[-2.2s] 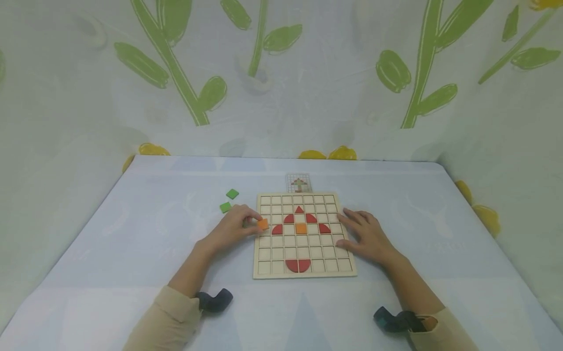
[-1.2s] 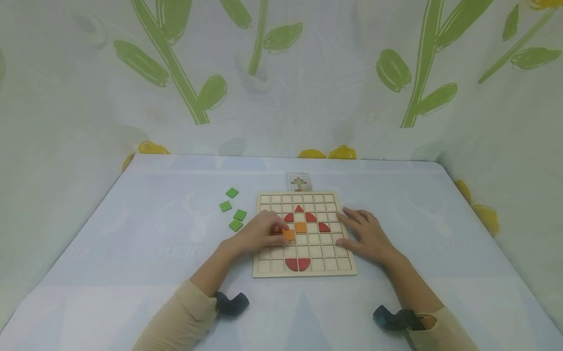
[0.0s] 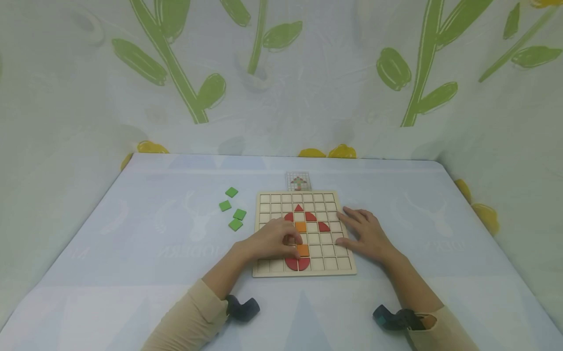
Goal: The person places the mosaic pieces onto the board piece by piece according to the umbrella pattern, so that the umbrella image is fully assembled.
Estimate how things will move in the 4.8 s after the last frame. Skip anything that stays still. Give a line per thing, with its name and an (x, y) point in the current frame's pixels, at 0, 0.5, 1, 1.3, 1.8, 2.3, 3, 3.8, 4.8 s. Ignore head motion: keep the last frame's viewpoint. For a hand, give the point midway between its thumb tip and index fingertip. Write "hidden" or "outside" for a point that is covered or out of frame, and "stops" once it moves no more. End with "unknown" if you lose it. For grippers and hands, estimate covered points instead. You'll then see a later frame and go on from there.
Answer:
green square tile: (235, 224) (235, 224) (235, 224) (235, 224) hidden hidden (236, 223) (238, 226) (253, 226)
left hand: (300, 253) (299, 252) (293, 246) (286, 241) (273, 235) (256, 229) (238, 226) (235, 227) (251, 229)

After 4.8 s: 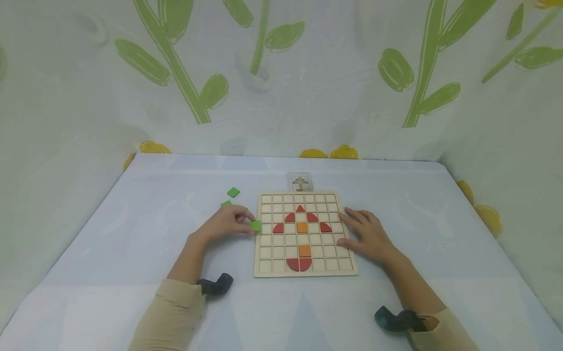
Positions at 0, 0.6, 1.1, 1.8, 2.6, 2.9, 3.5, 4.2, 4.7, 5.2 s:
green square tile: (255, 226) (270, 226) (286, 225) (298, 217) stops
left hand: (253, 229) (268, 230) (284, 228) (296, 217) (301, 217) (300, 216) (290, 215) (267, 214) (245, 211) (236, 213)

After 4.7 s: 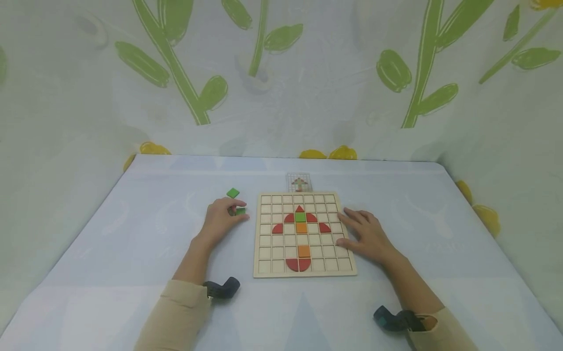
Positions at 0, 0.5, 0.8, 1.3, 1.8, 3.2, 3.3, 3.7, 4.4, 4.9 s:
green square tile: (240, 211) (240, 212) (243, 213) (251, 212) (265, 216) (310, 224) (312, 225) stops
left hand: (245, 211) (235, 213) (239, 214) (248, 215) (262, 217) (308, 226) (309, 227) (310, 228) (311, 228) (301, 224)

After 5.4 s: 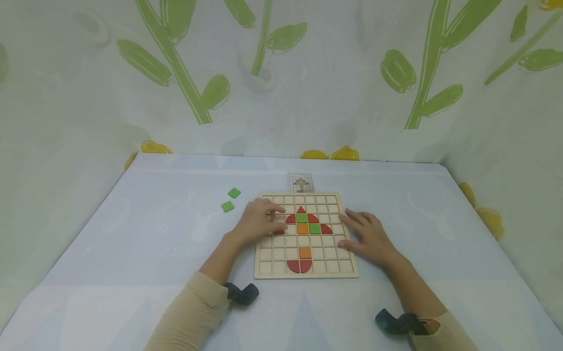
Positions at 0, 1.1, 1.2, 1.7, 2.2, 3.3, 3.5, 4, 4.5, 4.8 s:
green square tile: (228, 207) (228, 207) (228, 207) (228, 207) (227, 207) (245, 210) (249, 211) (264, 216) (277, 220) (284, 224)
left hand: (285, 220) (247, 209) (243, 208) (231, 206) (228, 207) (248, 212) (252, 212) (267, 218) (280, 223) (287, 226)

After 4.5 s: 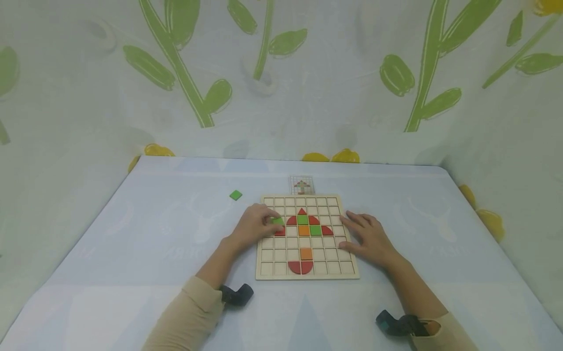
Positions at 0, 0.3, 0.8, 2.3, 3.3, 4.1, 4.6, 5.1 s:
green square tile: (278, 221) (286, 225) (291, 229) stops
left hand: (281, 224) (288, 228) (295, 232) (278, 219) (239, 204) (233, 194) (235, 197) (239, 203)

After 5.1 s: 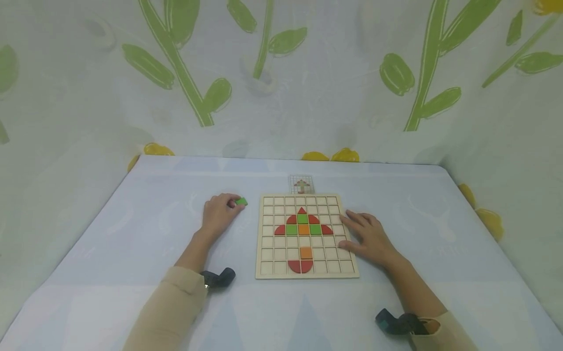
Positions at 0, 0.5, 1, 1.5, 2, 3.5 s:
green square tile: (241, 201) (245, 205) (257, 208) (272, 215) (288, 223) hidden
left hand: (239, 202) (243, 206) (256, 210) (273, 218) (288, 224) unknown

